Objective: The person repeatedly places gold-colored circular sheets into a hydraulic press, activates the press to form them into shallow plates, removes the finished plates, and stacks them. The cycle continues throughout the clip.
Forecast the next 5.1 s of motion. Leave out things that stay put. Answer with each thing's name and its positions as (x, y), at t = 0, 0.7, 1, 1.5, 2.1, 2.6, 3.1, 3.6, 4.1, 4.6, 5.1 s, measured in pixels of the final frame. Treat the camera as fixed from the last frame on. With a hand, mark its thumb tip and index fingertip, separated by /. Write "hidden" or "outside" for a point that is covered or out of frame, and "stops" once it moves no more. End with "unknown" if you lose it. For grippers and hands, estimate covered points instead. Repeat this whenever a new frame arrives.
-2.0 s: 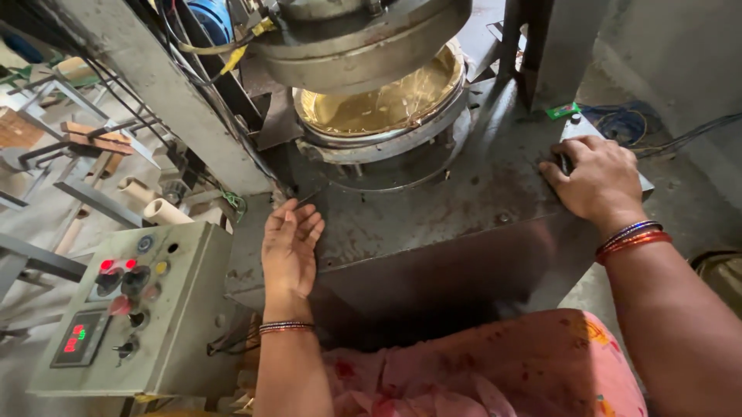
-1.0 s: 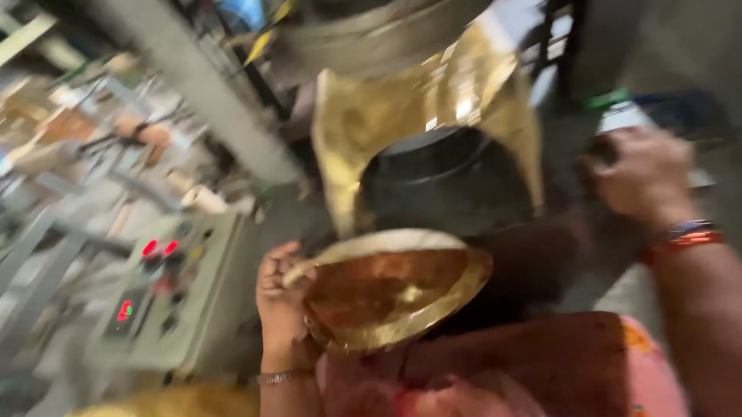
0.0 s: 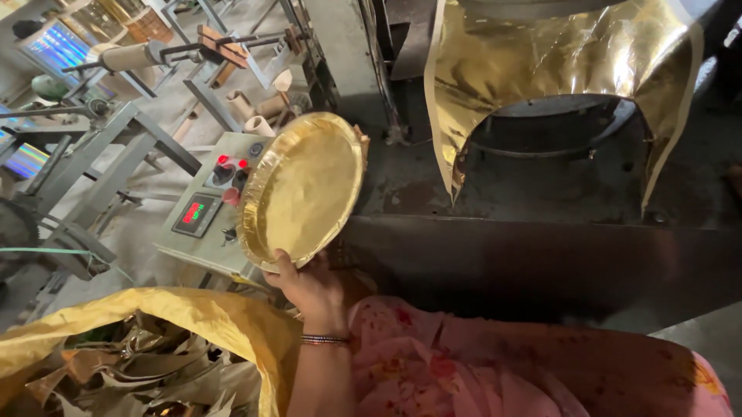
gold foil sheet offcut: (562, 64) (562, 64) (550, 81) (554, 76) (540, 89) (528, 97) (465, 111) (485, 116) (592, 121) (598, 107) (252, 169)
left hand: (277, 252)/(263, 246) (458, 210)/(442, 185) (457, 135)/(464, 135) (459, 134)/(452, 141) (455, 134)/(449, 139) (458, 133)/(453, 137) (472, 123)/(469, 127) (476, 134)/(477, 132) (598, 157)/(582, 155) (627, 128)/(626, 132) (337, 191)/(340, 181)

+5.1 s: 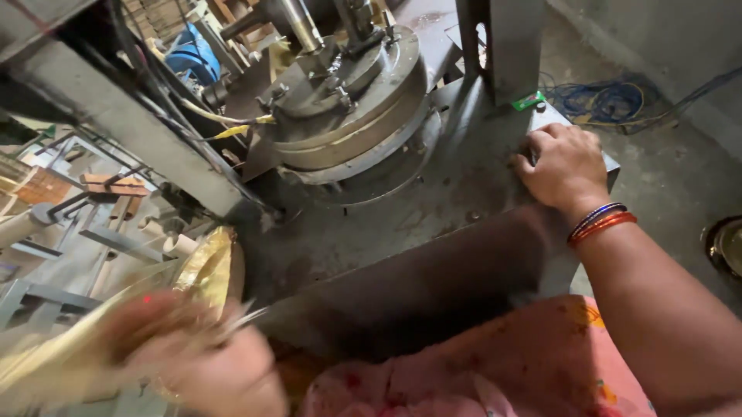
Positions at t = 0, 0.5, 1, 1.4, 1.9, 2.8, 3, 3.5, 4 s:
gold foil plate: hidden hidden hidden hidden hidden (344, 120) (344, 120) (426, 252) (170, 289)
left hand: (185, 319)/(187, 308) outside (185, 349)/(187, 339) (244, 315)/(245, 306) (300, 244)/(301, 235) (323, 241)/(321, 229) (323, 242)/(321, 230) (333, 254)/(308, 232) (132, 376)/(79, 371)
right hand: (511, 159)/(528, 143) (521, 153)/(535, 141) (521, 155)/(543, 125) (515, 160)/(541, 121) (515, 156)/(542, 115) (522, 153)/(549, 115) (522, 152)/(551, 115) (522, 153)/(552, 115) (533, 152)/(564, 124)

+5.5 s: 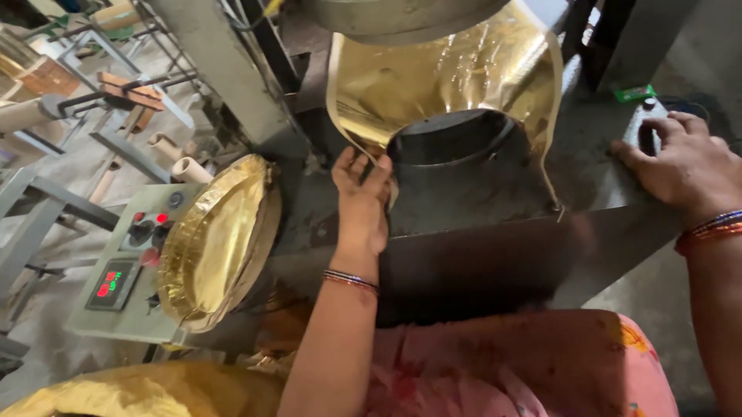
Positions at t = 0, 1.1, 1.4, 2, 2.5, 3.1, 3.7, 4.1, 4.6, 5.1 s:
gold foil sheet offcut: (446, 79) (439, 84) (441, 91) (433, 107) (378, 124) (392, 134) (498, 116) (503, 117) (317, 154) hidden
left hand: (384, 163)/(356, 151) (359, 157)/(359, 161) (359, 158)/(360, 161) (362, 158)/(363, 162) (370, 152)/(371, 153) (389, 161)/(390, 161) (504, 141)/(480, 137) (514, 123)/(518, 130) (333, 186)/(347, 178) unknown

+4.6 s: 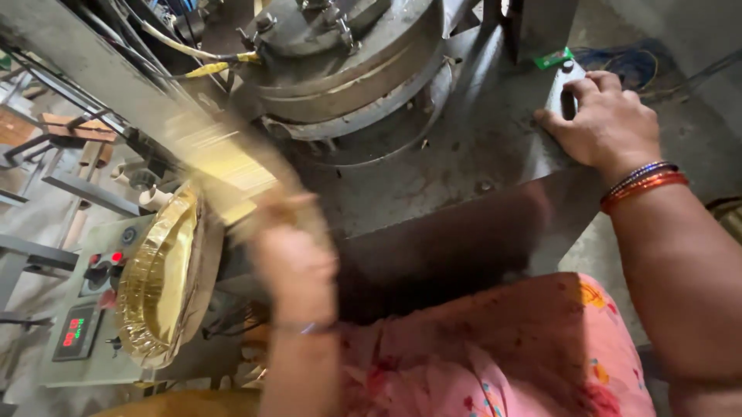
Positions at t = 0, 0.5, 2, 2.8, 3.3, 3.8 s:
gold foil plate: hidden hidden (301, 78) (301, 78) (366, 177) (340, 288)
right hand: (536, 117)/(570, 84) (537, 103)/(570, 74) (540, 104)/(569, 78) (541, 102)/(572, 75) stops

